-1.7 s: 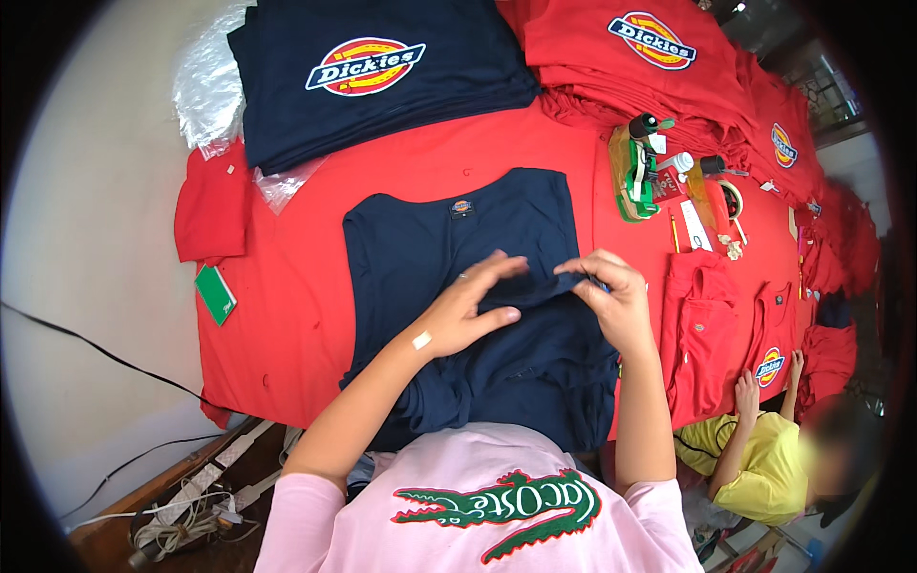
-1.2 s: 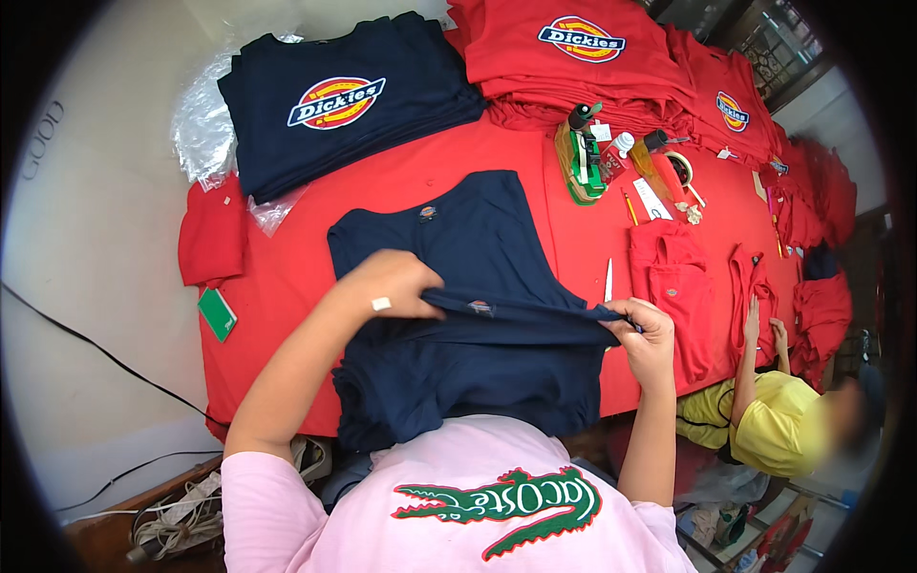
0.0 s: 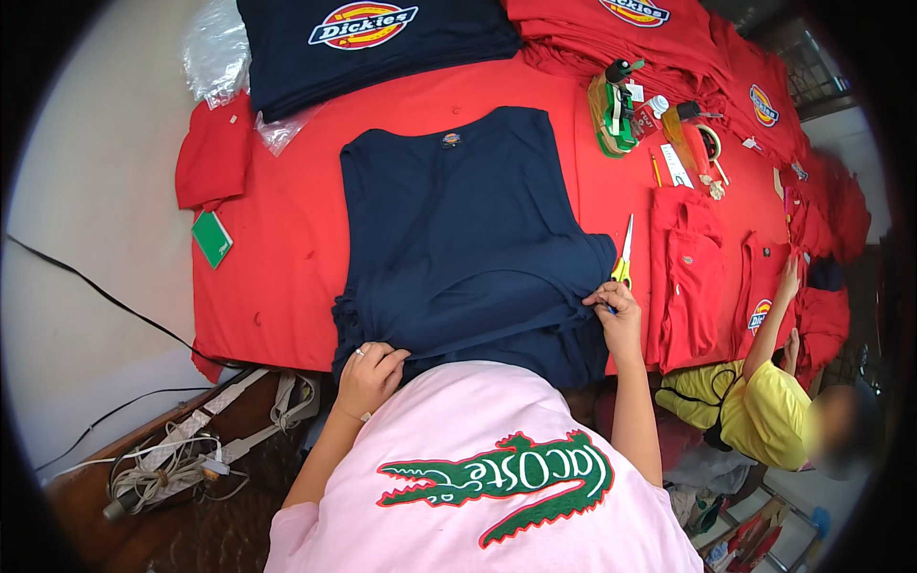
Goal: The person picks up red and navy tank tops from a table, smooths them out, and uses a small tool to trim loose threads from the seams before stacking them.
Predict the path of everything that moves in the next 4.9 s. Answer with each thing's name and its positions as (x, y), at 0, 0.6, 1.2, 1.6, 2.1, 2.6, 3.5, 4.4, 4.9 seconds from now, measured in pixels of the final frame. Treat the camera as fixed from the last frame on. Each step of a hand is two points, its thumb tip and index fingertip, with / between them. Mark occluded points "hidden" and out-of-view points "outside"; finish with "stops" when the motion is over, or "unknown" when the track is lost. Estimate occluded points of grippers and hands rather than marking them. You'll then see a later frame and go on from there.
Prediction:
blue thread snips: (609, 307) (605, 145) (595, 114) (640, 132) (620, 324) (630, 283) hidden (659, 274) (607, 321)
navy tank top: (480, 304) (472, 286) (472, 286) (472, 286) hidden hidden hidden hidden hidden
navy tank top: (451, 201) (451, 201) (457, 180) (466, 182) (480, 296) (476, 292) (476, 292) hidden hidden
navy tank top: hidden hidden hidden hidden (458, 192) (458, 192) (460, 192) (494, 305) (478, 314)
left hand: (400, 364)/(405, 353) (344, 196)/(348, 190) (285, 129)/(317, 112) (254, 144)/(299, 115) (375, 387)/(384, 381) (326, 281)/(334, 279) (355, 142)/(361, 128) (348, 312)/(361, 301) (398, 375)/(405, 373)
right hand: (597, 310)/(591, 300) (586, 149)/(581, 139) (570, 113)/(584, 118) (606, 135)/(615, 131) (615, 332)/(607, 326) (622, 284)/(614, 281) (554, 125)/(560, 133) (634, 273)/(634, 268) (591, 319)/(591, 312)

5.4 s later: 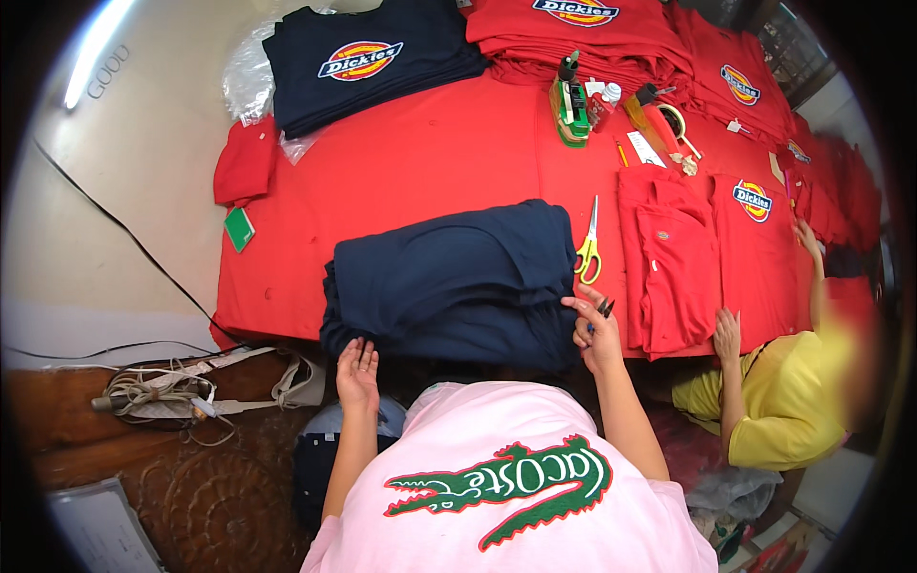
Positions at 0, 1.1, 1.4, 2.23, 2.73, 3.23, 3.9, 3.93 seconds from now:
blue thread snips: (602, 314) (610, 237) (616, 245) stops
navy tank top: hidden (435, 269) (436, 256) (432, 238) stops
left hand: (351, 348)/(358, 338) (369, 298)/(386, 293) (401, 236)/(410, 222) (373, 308)/(347, 274) (371, 297)/(346, 268) (357, 300)/(332, 273) stops
right hand: (580, 304)/(575, 291) (598, 250)/(606, 225) (475, 293)/(462, 265) (512, 184)/(434, 198) unknown

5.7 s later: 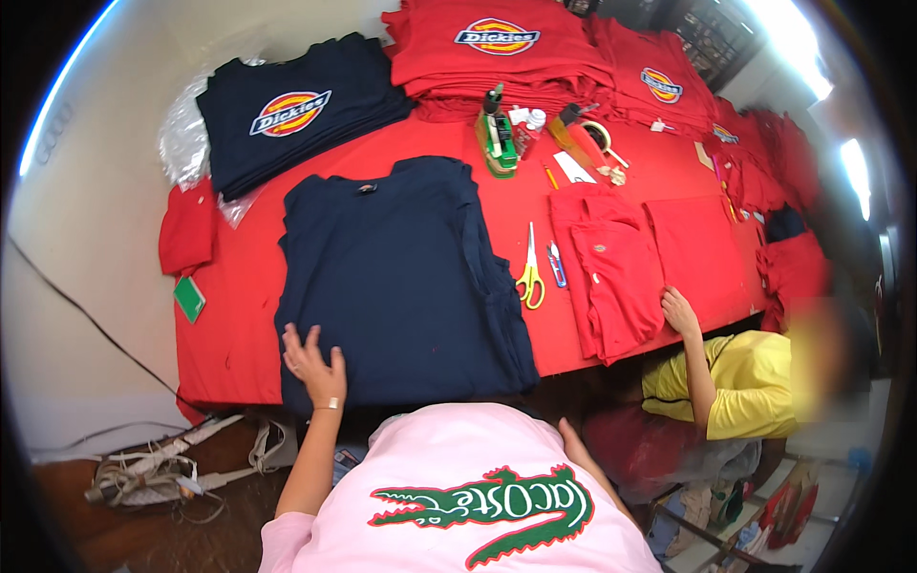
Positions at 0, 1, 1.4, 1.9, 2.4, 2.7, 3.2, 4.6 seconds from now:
blue thread snips: (556, 265) (557, 361) (519, 363) (561, 338) (532, 355) (531, 352) (561, 335) (540, 351)
navy tank top: (394, 294) (419, 284) (429, 283) (428, 290) (425, 292) (419, 292) (423, 292) (416, 296)
left hand: (335, 350)/(318, 324) (505, 341)/(507, 336) (510, 342)/(513, 336) stops
right hand: (573, 407)/(549, 416) (542, 365)/(548, 351) (529, 342)/(532, 335) (542, 327)/(541, 335) (522, 357)/(527, 362) (519, 354)/(522, 357) (559, 336)/(551, 345) (533, 353)/(533, 361)

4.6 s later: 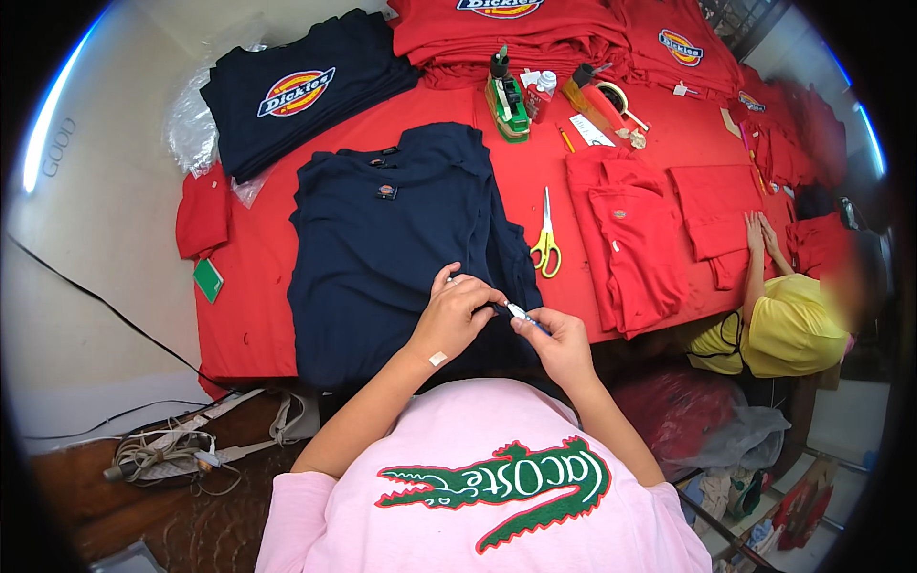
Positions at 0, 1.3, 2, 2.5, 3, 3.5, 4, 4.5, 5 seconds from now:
blue thread snips: (524, 317) hidden (593, 87) (586, 169) (576, 231) (566, 276) stops
navy tank top: (390, 275) (410, 284) (392, 218) (393, 226) (384, 229) (385, 215) (382, 214) (439, 295) (423, 359)
left hand: (492, 311)/(499, 304) (313, 302)/(308, 305) (223, 160)/(231, 146) (351, 323)/(334, 286) (297, 335)/(287, 320) (375, 333)/(372, 311) (392, 285)/(388, 250) (395, 307)/(446, 305) (422, 360)/(425, 349)
right hand: (517, 320)/(519, 328) (541, 283)/(538, 280) (576, 90)/(576, 87) (501, 318)/(484, 298) (547, 261)/(549, 240) (437, 313)/(437, 307) (411, 292)/(410, 291) (461, 297)/(496, 205) (457, 368)/(416, 372)

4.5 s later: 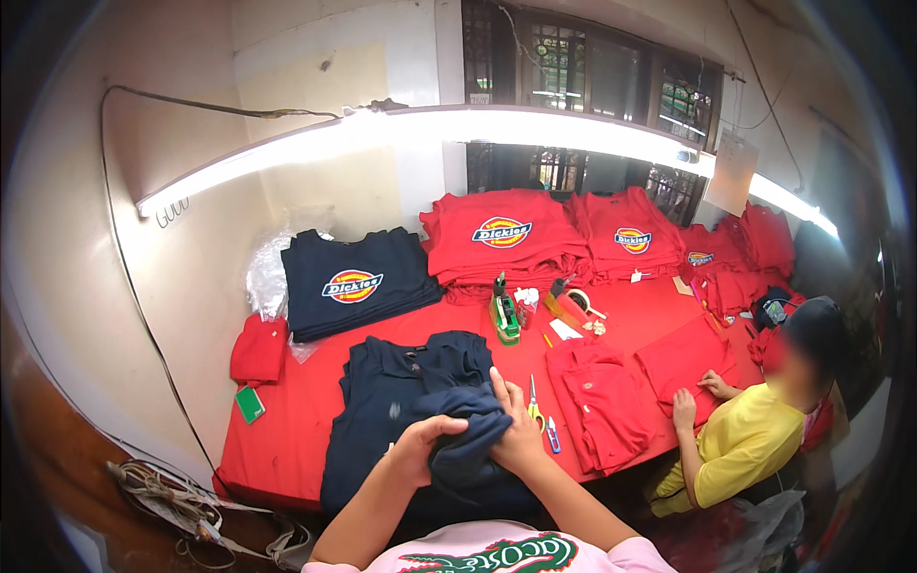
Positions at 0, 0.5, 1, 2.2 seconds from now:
navy tank top: (461, 437) (440, 498) (463, 487) (448, 455)
left hand: (441, 419)/(471, 424) (436, 507)/(438, 502) (385, 471)/(398, 469) (371, 430)/(377, 423)
right hand: (478, 433)/(502, 372) (476, 466)/(445, 472) (596, 450)/(582, 447) (473, 456)/(453, 418)

